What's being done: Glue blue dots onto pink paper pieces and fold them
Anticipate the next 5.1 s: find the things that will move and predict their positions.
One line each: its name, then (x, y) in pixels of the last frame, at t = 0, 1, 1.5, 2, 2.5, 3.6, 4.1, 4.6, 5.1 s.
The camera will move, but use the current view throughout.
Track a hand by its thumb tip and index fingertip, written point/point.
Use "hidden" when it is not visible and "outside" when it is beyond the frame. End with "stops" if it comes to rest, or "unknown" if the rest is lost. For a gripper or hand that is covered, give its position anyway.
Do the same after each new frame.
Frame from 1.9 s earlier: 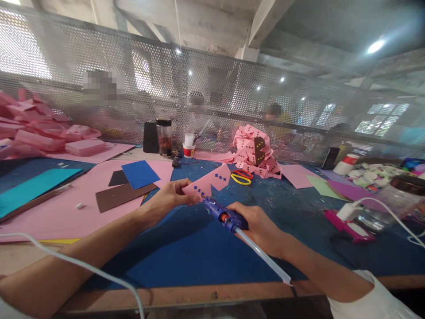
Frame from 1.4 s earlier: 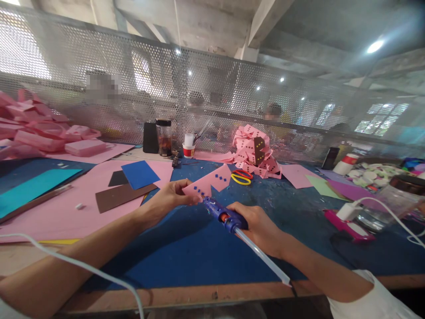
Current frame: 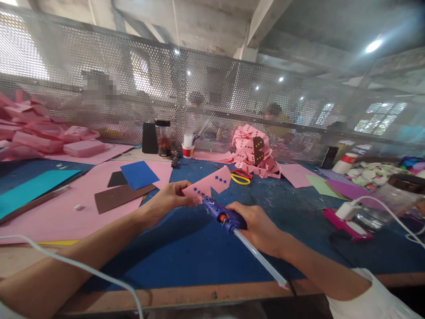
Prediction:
blue hot glue gun: (225, 216) (245, 192) (261, 188) (264, 195) (265, 199) hidden hidden hidden hidden
pink paper glasses with blue dots: (208, 183) (206, 183) (207, 182) (208, 183) (210, 189) (224, 186) (225, 190) (223, 188) (225, 203)
left hand: (202, 202)/(199, 197) (200, 196)/(199, 193) (191, 179)/(199, 189) (192, 182)/(198, 190) (192, 184)/(199, 192) (203, 178)/(206, 173) (205, 183)/(209, 187) (201, 181)/(207, 183) (203, 185)/(210, 190)
right hand: (230, 229)/(225, 217) (243, 202)/(243, 192) (262, 197)/(268, 189) (267, 203)/(272, 196) (271, 200)/(277, 193) (248, 181)/(240, 178) (248, 182)/(240, 179) (247, 185)/(238, 179) (256, 174)/(245, 176)

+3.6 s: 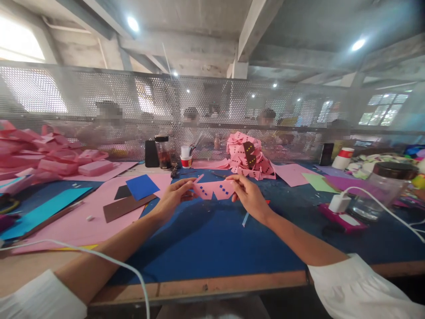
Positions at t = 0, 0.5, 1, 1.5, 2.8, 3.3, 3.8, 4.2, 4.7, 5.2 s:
pink paper glasses with blue dots: (214, 189) (215, 193) (213, 191) (215, 204) (196, 244) (195, 247) stops
left hand: (194, 183)/(198, 180) (196, 188)/(201, 192) (192, 186)/(199, 188) (194, 190)/(201, 194) (207, 205)/(209, 209) (213, 205)/(214, 207) (212, 205)/(213, 207) (214, 208)/(214, 208) stops
right hand: (234, 182)/(228, 180) (235, 183)/(229, 182) (233, 185)/(226, 182) (240, 176)/(233, 178) (217, 201)/(216, 202) (215, 204)/(216, 205) (217, 198)/(215, 203) (215, 205)/(214, 206) (215, 201)/(214, 203) (213, 205)/(214, 204)

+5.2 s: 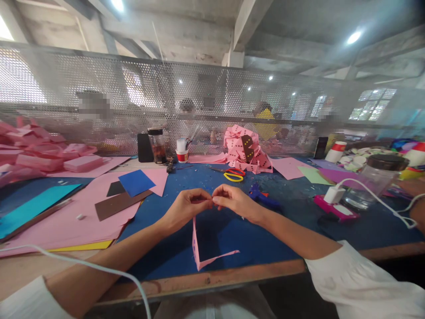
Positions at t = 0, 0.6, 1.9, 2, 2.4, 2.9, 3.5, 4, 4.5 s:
right hand: (213, 199)/(213, 198) (212, 204)/(213, 199) (215, 203)/(219, 205) (215, 202)/(217, 204) (215, 203)/(218, 206) (214, 203)/(215, 205) (214, 203)/(218, 205) stops

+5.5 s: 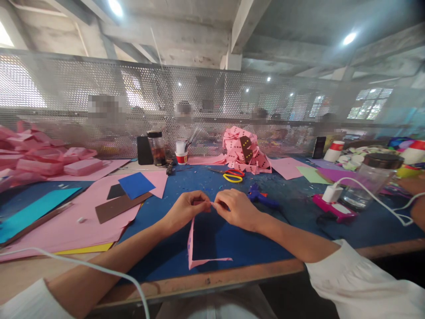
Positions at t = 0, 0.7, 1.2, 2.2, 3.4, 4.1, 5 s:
pink paper glasses with blue dots: (191, 242) (191, 242) (191, 242) (191, 242) (191, 243) (191, 243) (187, 227)
left hand: (212, 203)/(212, 206) (212, 202)/(211, 205) (213, 203)/(211, 206) (212, 202)/(211, 206) (213, 204)/(212, 206) (212, 203)/(211, 206) (198, 188)/(197, 190)
right hand: (215, 205)/(220, 208) (215, 205)/(219, 208) (215, 205)/(218, 207) (214, 205)/(218, 207) (215, 206)/(218, 208) (214, 205)/(216, 206) (209, 220)/(208, 221)

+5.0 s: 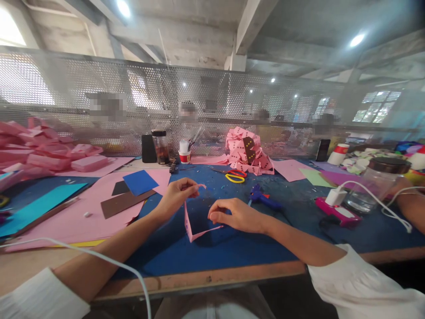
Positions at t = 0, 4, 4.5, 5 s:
pink paper glasses with blue dots: (189, 225) (210, 201) (207, 198) (198, 199)
left hand: (201, 186)/(200, 189) (210, 201)/(212, 200) (206, 197)/(210, 197) (207, 198)/(210, 199)
right hand: (212, 218)/(211, 220) (217, 182)/(211, 178) (213, 200)/(212, 201) (213, 198)/(212, 198)

